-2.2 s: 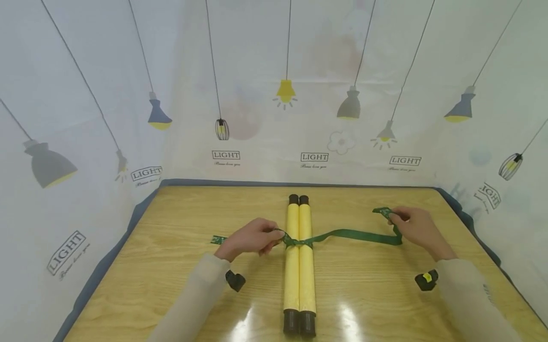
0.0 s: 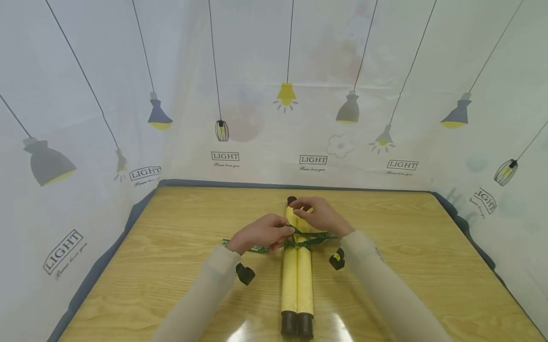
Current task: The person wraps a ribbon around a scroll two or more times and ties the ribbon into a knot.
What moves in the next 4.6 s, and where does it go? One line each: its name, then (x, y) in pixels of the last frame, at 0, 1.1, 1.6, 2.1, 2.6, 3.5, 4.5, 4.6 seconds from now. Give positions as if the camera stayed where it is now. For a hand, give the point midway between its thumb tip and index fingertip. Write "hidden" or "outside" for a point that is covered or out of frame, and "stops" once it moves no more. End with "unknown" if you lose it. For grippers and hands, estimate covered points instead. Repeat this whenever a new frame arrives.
green patterned ribbon: (301, 242) (294, 244) (292, 243) (293, 242) (292, 242) (287, 240) (293, 244) (293, 244)
left hand: (289, 231) (293, 229) (283, 218) (284, 224) (280, 232) (277, 238) (315, 272) (313, 271)
right hand: (292, 207) (291, 230) stops

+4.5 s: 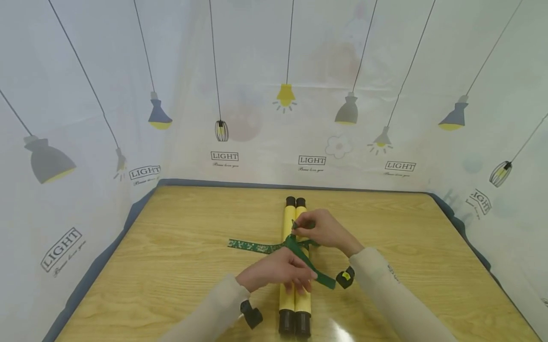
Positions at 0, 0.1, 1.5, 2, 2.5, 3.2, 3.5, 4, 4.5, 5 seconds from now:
left hand: (313, 271) (311, 270) (290, 225) (286, 223) (284, 222) (279, 220) (276, 220) (270, 220) (269, 223) (279, 222)
right hand: (293, 229) (293, 230) (292, 229) (298, 252) (309, 264) (329, 276) (337, 281) (349, 288) (358, 288) (338, 249)

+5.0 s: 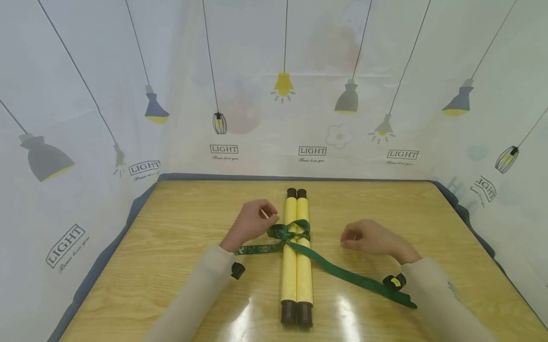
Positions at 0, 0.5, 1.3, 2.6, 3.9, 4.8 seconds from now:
green patterned ribbon: (292, 239) (300, 240) (302, 237) (300, 232) stops
left hand: (279, 215) (294, 241) (294, 236) (295, 221) (274, 224) (266, 224)
right hand: (339, 241) (309, 218) (299, 223) (302, 223) (305, 222) (329, 221)

